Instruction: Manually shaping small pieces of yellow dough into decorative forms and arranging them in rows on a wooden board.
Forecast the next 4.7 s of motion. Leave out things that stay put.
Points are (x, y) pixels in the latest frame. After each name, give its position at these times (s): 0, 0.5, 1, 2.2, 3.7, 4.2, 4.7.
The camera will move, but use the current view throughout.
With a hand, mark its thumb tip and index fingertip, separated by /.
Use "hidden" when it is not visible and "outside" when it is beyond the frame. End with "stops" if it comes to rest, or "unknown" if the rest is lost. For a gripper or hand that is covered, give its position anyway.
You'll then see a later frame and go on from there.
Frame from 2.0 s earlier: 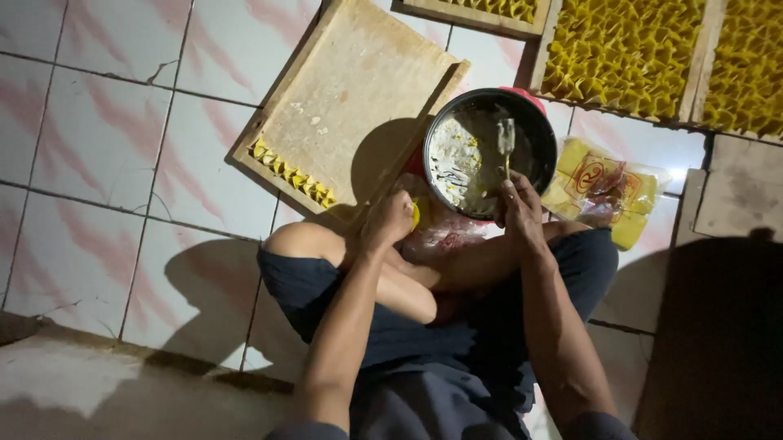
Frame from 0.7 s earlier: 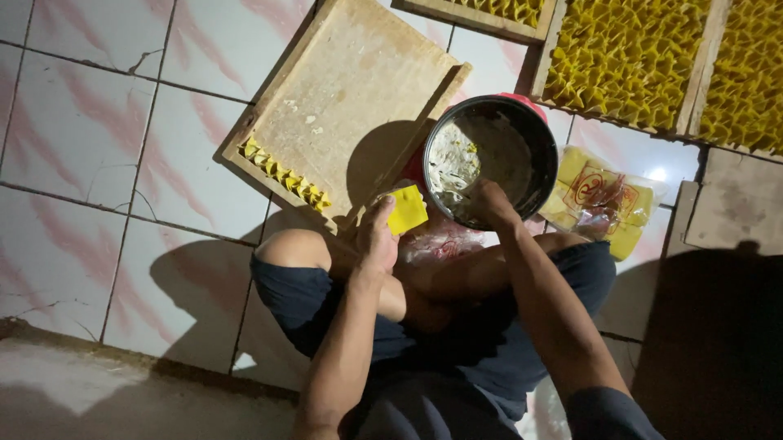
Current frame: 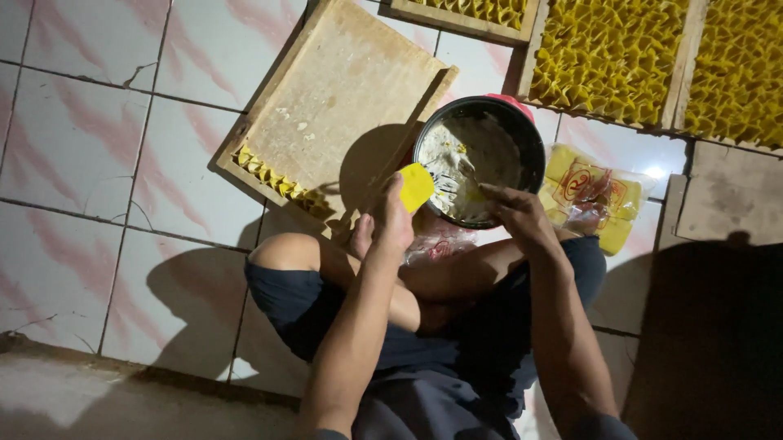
metal fork: (470, 192) (462, 195) (480, 188) (501, 172) (491, 177) stops
yellow dough wrapper: (415, 186) (434, 174) (429, 172) (462, 198) (466, 212) (467, 205) (466, 212)
left hand: (398, 172)/(404, 174) (409, 160)/(418, 158) (411, 155)/(421, 158) (462, 214)/(452, 190) (461, 215)/(460, 213) (459, 208)/(457, 191) (461, 219)/(468, 214)
right hand: (489, 206)/(480, 188) (469, 217)/(470, 206) (490, 217)/(485, 200) (478, 198)/(483, 198) (474, 208)/(484, 187) (478, 207)/(480, 206) (476, 208)/(479, 208)

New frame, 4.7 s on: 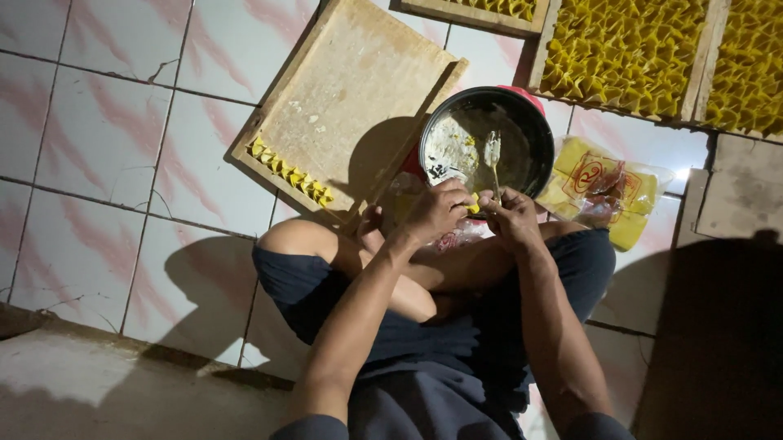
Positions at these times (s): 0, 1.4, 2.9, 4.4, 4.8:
metal fork: (494, 171) (502, 165) (501, 167) (455, 187) (471, 180)
yellow dough wrapper: (472, 204) hidden (333, 202) stops
yellow dough wrapper: hidden hidden hidden (413, 223) (397, 209)
left hand: (465, 208)/(472, 204) (335, 196)/(337, 197) (407, 215)/(408, 216) (410, 207)/(409, 206) (395, 194)/(395, 193)
right hand: (481, 198)/(484, 199) (487, 194)/(491, 198) (489, 194)/(491, 199) (443, 217)/(453, 217) (452, 208)/(460, 212)

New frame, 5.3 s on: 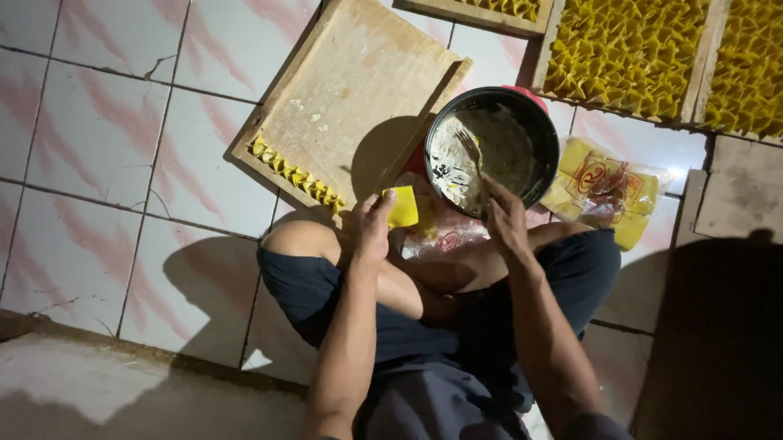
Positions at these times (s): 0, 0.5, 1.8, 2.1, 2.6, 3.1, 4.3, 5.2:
metal fork: (478, 165) (475, 157) (484, 190) (475, 185) (473, 191) (496, 194) (473, 183) (506, 172)
yellow dough wrapper: (401, 207) (405, 205) (448, 168) (450, 162) (451, 163) (432, 164) (419, 172) (455, 197)
left hand: (393, 192)/(390, 197) (394, 188)/(394, 195) (427, 154)/(434, 156) (431, 145)/(439, 147) (437, 156)/(436, 155) (411, 146)/(423, 150) (397, 161)/(399, 164) (452, 181)/(457, 185)
right hand: (490, 202)/(481, 176) (466, 172)/(463, 162) (493, 205)/(493, 183) (487, 216)/(488, 193) (496, 217)/(487, 204) (514, 216)/(505, 209) (489, 204)/(482, 190) (464, 209)/(472, 201)

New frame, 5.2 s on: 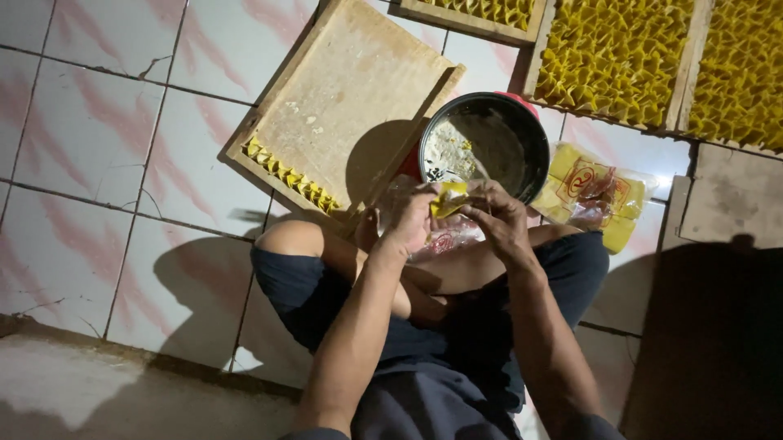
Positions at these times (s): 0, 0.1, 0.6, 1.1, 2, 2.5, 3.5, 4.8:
yellow dough wrapper: (448, 199) (452, 199) (464, 196) (468, 205) (466, 206) (469, 211) hidden (342, 209)
left hand: (444, 183)/(450, 188) (444, 189)/(448, 191) (456, 201)/(452, 194) (463, 209)/(463, 205) (456, 210)/(461, 201) (462, 212)/(475, 210) (346, 204)/(350, 201) (390, 186)/(389, 183)
right hand: (456, 211)/(464, 203) (461, 202)/(469, 196) (473, 205)/(477, 197) (469, 209)/(481, 190) (476, 208)/(493, 178) (476, 203)/(494, 170) (481, 196)/(496, 171) (486, 194)/(498, 172)

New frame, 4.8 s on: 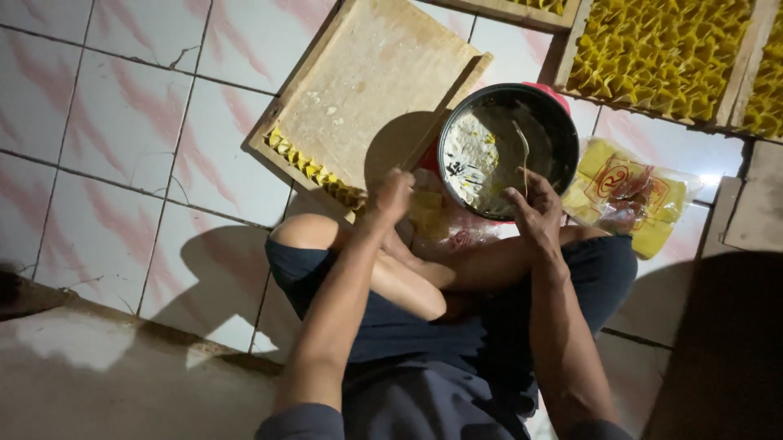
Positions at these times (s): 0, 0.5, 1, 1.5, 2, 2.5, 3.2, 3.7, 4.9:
metal fork: (525, 159) (531, 160) (530, 189) (520, 206) (521, 196) (501, 185) (537, 175) (552, 169) (567, 175)
yellow dough wrapper: hidden hidden hidden (435, 217) (430, 206) (458, 182) (457, 173) (487, 196) (499, 201)
left hand: (409, 178)/(408, 174) (432, 210)/(426, 219) (436, 214)/(435, 215) (435, 222)/(431, 217) (428, 190)/(419, 200) (438, 163)/(450, 167) (434, 155)/(450, 158) (474, 178)/(490, 188) (486, 202)/(480, 195)
right hand: (507, 189)/(521, 166) (516, 188)/(527, 167) (540, 202)/(541, 198) (535, 204)/(541, 206) (518, 201)/(524, 197) (522, 206)/(515, 194) (522, 203)/(525, 191) (503, 197)/(509, 192) (514, 201)/(525, 185)

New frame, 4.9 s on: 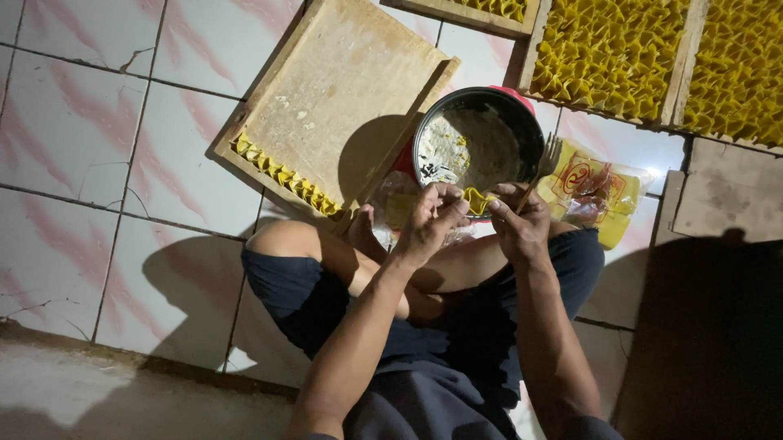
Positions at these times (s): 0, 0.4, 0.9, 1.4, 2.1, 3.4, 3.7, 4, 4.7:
metal fork: (538, 175) (533, 173) (499, 178) (477, 182) (490, 183) (499, 181) (508, 184) (498, 186) (483, 174)
yellow dough wrapper: (476, 202) (465, 192) (460, 195) (444, 217) (450, 215) (458, 222) (456, 224) (454, 230) (453, 223)
left hand: (465, 203)/(459, 196) (472, 206)/(457, 184) (466, 209)/(448, 184) (450, 233)/(437, 197) (443, 228)/(436, 200) (449, 222)/(450, 218) (450, 226)/(455, 222) (446, 227)/(450, 228) (443, 226)/(461, 215)
right hand: (490, 201)/(500, 186) (494, 199)/(500, 182) (477, 209)/(481, 191) (455, 214)/(456, 211) (465, 218)/(468, 210) (456, 220)/(471, 197) (465, 226)/(482, 196) (457, 229)/(470, 196) (461, 217)/(474, 182)

